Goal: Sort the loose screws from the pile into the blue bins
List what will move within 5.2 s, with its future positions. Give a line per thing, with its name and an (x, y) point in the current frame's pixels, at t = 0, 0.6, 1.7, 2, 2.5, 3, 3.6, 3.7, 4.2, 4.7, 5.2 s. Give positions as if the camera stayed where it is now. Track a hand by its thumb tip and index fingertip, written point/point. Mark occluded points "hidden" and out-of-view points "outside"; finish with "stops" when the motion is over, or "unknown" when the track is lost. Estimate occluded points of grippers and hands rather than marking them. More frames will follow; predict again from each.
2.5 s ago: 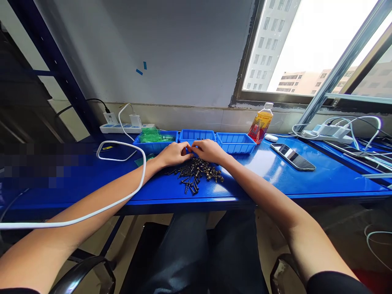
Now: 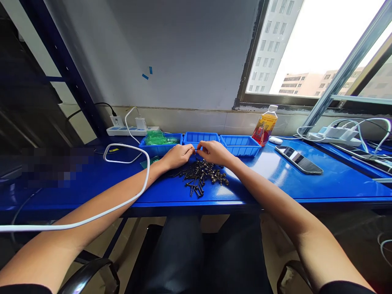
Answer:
small black screw: (196, 150) (196, 150) (210, 137) hidden hidden hidden hidden hidden hidden hidden hidden
left hand: (193, 149)/(193, 156) (192, 151)/(193, 153) (194, 151)/(194, 143) (194, 153)/(194, 146) (193, 158)/(200, 159) (192, 160)/(194, 162) stops
right hand: (198, 151)/(196, 151) (200, 151)/(196, 151) (209, 138)/(208, 138) (208, 141)/(207, 140) (202, 149)/(204, 145) (202, 148)/(203, 145) (198, 158)/(194, 158) (199, 158)/(196, 158) (201, 159)/(198, 160) (197, 156)/(197, 161) (198, 161)/(199, 163)

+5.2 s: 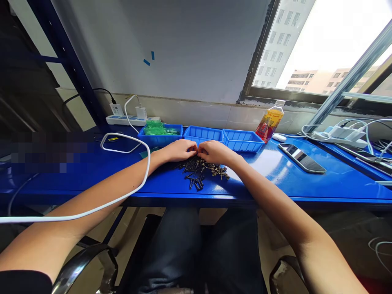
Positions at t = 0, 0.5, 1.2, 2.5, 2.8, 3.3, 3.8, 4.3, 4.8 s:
left hand: (195, 153)/(195, 155) (195, 153)/(195, 154) (197, 150)/(195, 154) (197, 143)/(197, 143) (196, 142)/(196, 141) (193, 143)/(196, 142) (195, 143)/(198, 143) (193, 142)/(195, 143) (192, 144)/(194, 144)
right hand: (199, 154)/(199, 156) (200, 151)/(200, 153) (198, 146)/(196, 148) (199, 144)/(197, 143) (200, 143)/(197, 141) (200, 145)/(199, 142) (199, 147)/(198, 146) (198, 146)/(197, 144) (197, 144)/(196, 146)

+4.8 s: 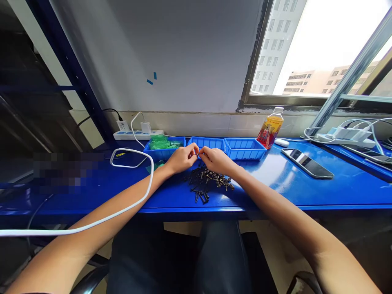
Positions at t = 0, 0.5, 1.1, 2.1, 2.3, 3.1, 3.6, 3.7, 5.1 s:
black screw: (198, 154) (198, 154) (201, 156) (200, 156) (200, 156) (206, 160) (206, 159) (208, 159) hidden
left hand: (195, 157)/(197, 156) (196, 157)/(198, 157) (200, 160)/(199, 161) (197, 154)/(201, 157) (197, 154)/(203, 158) (202, 166)/(206, 165) (207, 166)/(208, 166) (208, 166)/(209, 167) (213, 190)/(212, 193)

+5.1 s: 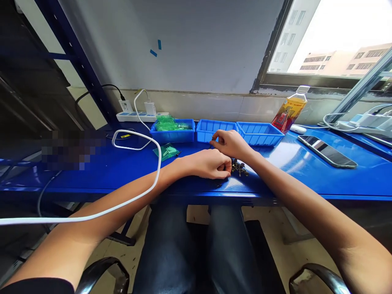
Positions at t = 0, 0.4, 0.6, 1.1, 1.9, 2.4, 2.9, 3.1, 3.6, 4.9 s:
left hand: (227, 175)/(226, 178) (238, 161)/(224, 162) (240, 158)/(224, 161) (233, 155)/(226, 155) (212, 179)/(214, 181) (212, 184)/(213, 183) (214, 191)/(221, 186) stops

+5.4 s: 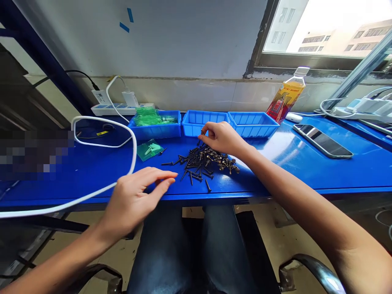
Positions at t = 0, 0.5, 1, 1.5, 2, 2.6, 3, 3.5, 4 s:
left hand: (169, 178)/(175, 178) (41, 156)/(49, 159) unknown
right hand: (201, 137)/(201, 135) (200, 138)/(201, 138) (199, 138)/(201, 139) (199, 138)/(201, 139) (206, 138)/(206, 139) (217, 132)/(209, 128) (215, 137)/(205, 132) (210, 137)/(201, 132) (212, 138)/(201, 133)

